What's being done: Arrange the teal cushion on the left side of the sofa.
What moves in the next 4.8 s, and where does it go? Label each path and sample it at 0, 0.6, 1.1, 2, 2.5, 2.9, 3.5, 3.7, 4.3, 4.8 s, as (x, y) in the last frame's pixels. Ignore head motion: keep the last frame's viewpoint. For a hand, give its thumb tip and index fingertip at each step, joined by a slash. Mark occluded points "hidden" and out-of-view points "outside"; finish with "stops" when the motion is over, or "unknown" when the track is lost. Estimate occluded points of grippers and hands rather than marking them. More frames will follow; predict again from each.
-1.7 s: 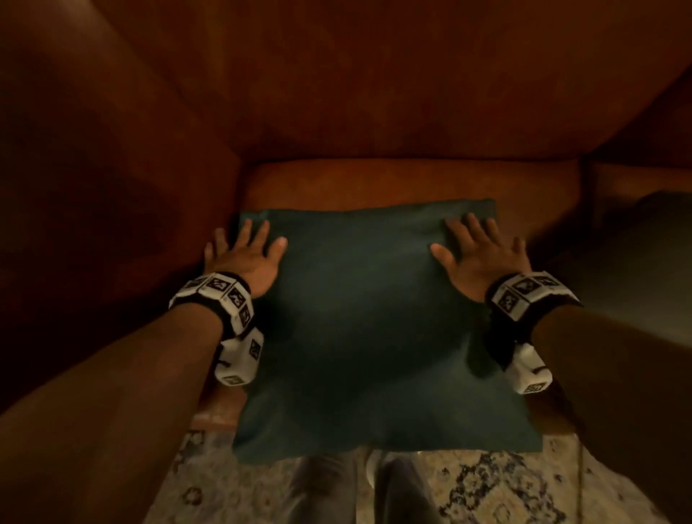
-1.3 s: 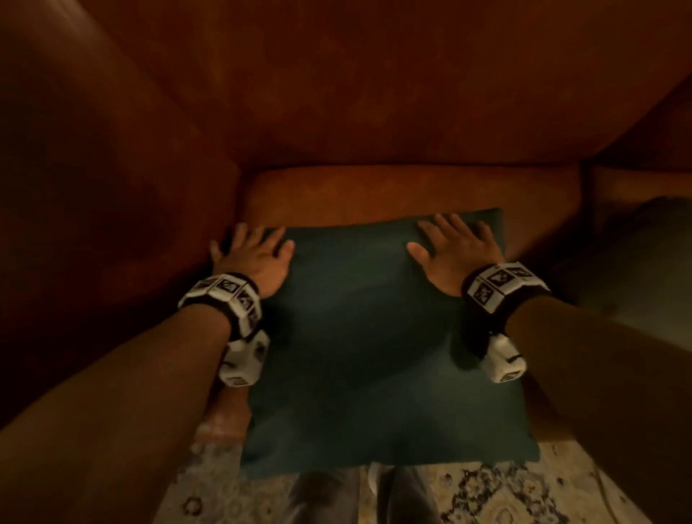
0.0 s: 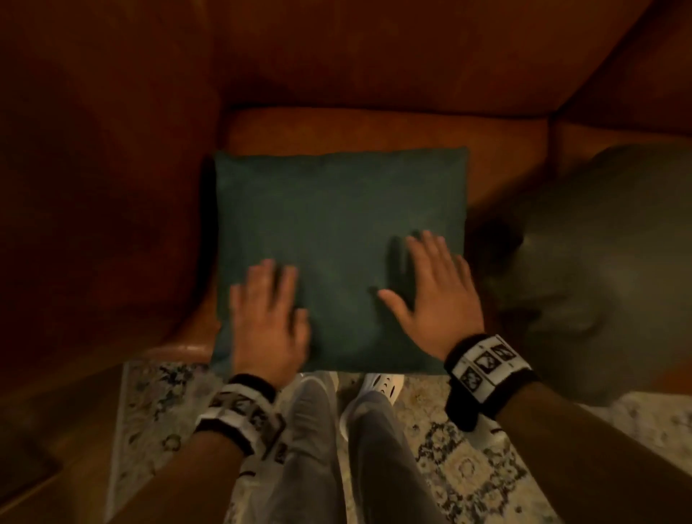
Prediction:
teal square cushion: (342, 257) (342, 257) (344, 259) (344, 266) (343, 266) (344, 252) (346, 52) (348, 58) (348, 57) (336, 33)
left hand: (302, 313)/(287, 271) (334, 369)/(323, 304) (227, 368)/(225, 365) (233, 166)/(237, 188) (213, 139)/(228, 138) (236, 135)/(230, 149) outside outside outside outside
right hand: (384, 291)/(409, 244) (368, 366)/(371, 313) (455, 349)/(467, 341) (445, 158)/(459, 177) (457, 149)/(457, 145) (462, 139)/(464, 143) outside outside outside outside

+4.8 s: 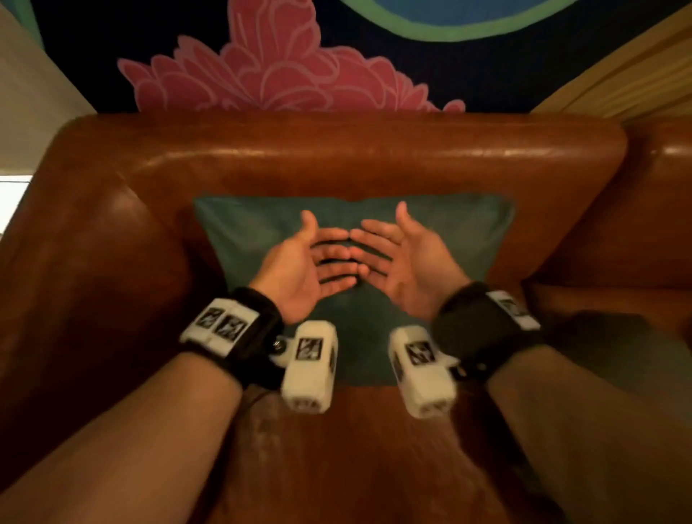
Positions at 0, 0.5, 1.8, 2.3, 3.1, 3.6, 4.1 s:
left hand: (307, 210)/(347, 238) (350, 246)/(353, 202) (309, 323)/(316, 337) (318, 359)/(325, 368) (283, 403)/(272, 402) (243, 292)/(241, 279) (253, 205)/(236, 186)
right hand: (399, 206)/(368, 227) (359, 242)/(366, 199) (399, 323)/(397, 327) (383, 380)/(377, 373) (438, 395)/(444, 386) (443, 275)/(450, 278) (426, 211)/(443, 184)

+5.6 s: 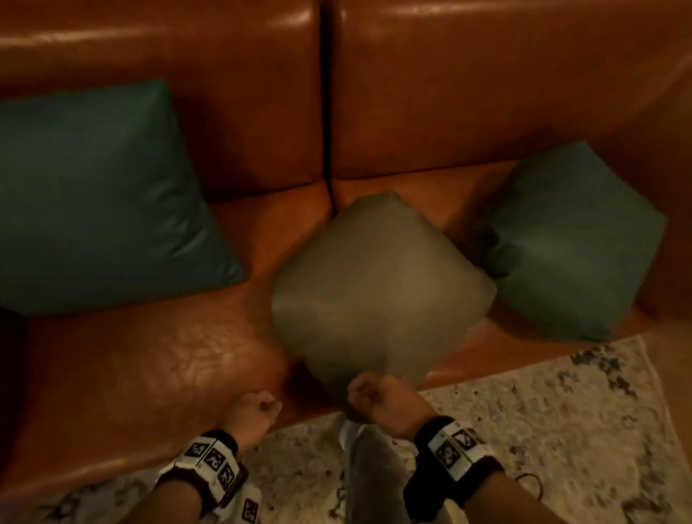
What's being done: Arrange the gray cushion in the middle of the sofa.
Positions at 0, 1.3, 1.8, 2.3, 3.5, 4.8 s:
gray square cushion: (378, 294) (349, 342) (355, 342) (361, 343) (357, 327) (348, 327)
left hand: (278, 407)/(277, 418) (242, 305)/(253, 295) unknown
right hand: (350, 400)/(347, 400) (421, 260)/(427, 267) unknown

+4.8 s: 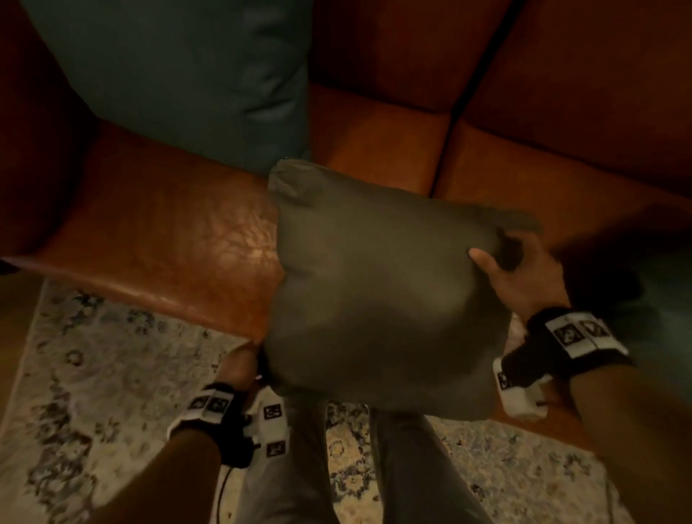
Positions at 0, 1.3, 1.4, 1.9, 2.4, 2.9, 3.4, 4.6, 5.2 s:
gray square cushion: (389, 294) (362, 287) (363, 287) (355, 283) (371, 277) (377, 297) (394, 290) (425, 298) (448, 310)
left hand: (263, 342)/(271, 344) (229, 389)/(235, 384) (261, 363)/(264, 363) (266, 363)/(270, 366) (274, 351)/(265, 357) (227, 383)/(226, 382) (416, 368)/(452, 284) (419, 338)/(438, 278) (483, 366)/(500, 384)
right hand: (474, 249)/(505, 234) (341, 327)/(333, 258) (342, 330)/(334, 261) (344, 320)/(340, 254) (369, 347)/(391, 276) (388, 337)/(407, 291) (475, 402)/(470, 393) (492, 449)/(504, 445) (470, 407)/(483, 408)

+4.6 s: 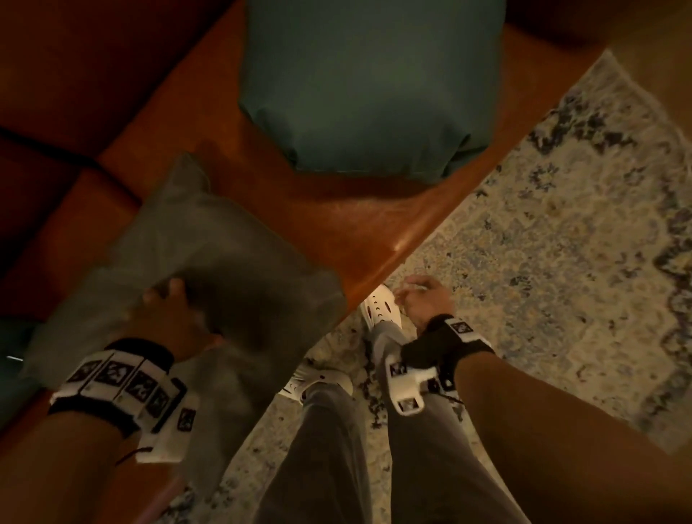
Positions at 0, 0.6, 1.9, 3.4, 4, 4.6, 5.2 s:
gray square cushion: (189, 308) (189, 302) (188, 306) (188, 306) (189, 308) (204, 316) (197, 332)
left hand: (223, 333)/(188, 281) (293, 278)/(310, 274) (324, 273)/(325, 274) (328, 274)/(331, 275) (332, 277)/(331, 277) (195, 365)/(162, 348) (120, 455)/(147, 441)
right hand: (397, 296)/(399, 283) (336, 303)/(346, 290) (341, 287)/(343, 281) (360, 299)/(352, 294) (368, 285)/(366, 282) (361, 284)/(366, 288) (270, 269)/(312, 266)

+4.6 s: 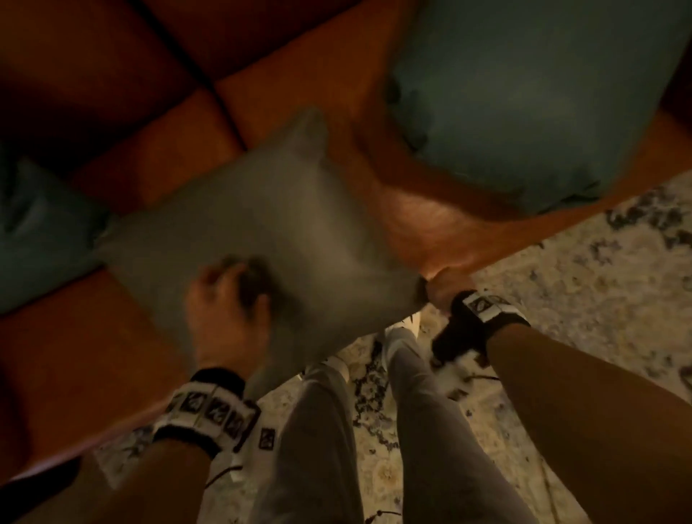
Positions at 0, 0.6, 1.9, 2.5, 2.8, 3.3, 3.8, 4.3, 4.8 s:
gray square cushion: (265, 259) (264, 271) (280, 265) (280, 265) (280, 265) (287, 265) (287, 262) (271, 263) (271, 263)
left hand: (260, 299)/(236, 273) (165, 354)/(182, 353) (241, 257)/(229, 216) (181, 246)/(166, 229) (207, 214)/(195, 183) (116, 239)/(122, 233) (125, 234)/(124, 237) (245, 214)/(241, 185) (303, 271)/(288, 236)
right hand: (423, 284)/(425, 290) (364, 237)/(393, 250) (247, 227)/(249, 182) (267, 202)/(277, 171) (236, 185)/(252, 154) (324, 112)/(327, 107) (332, 113)/(338, 111) (244, 202)/(254, 178) (280, 234)/(279, 202)

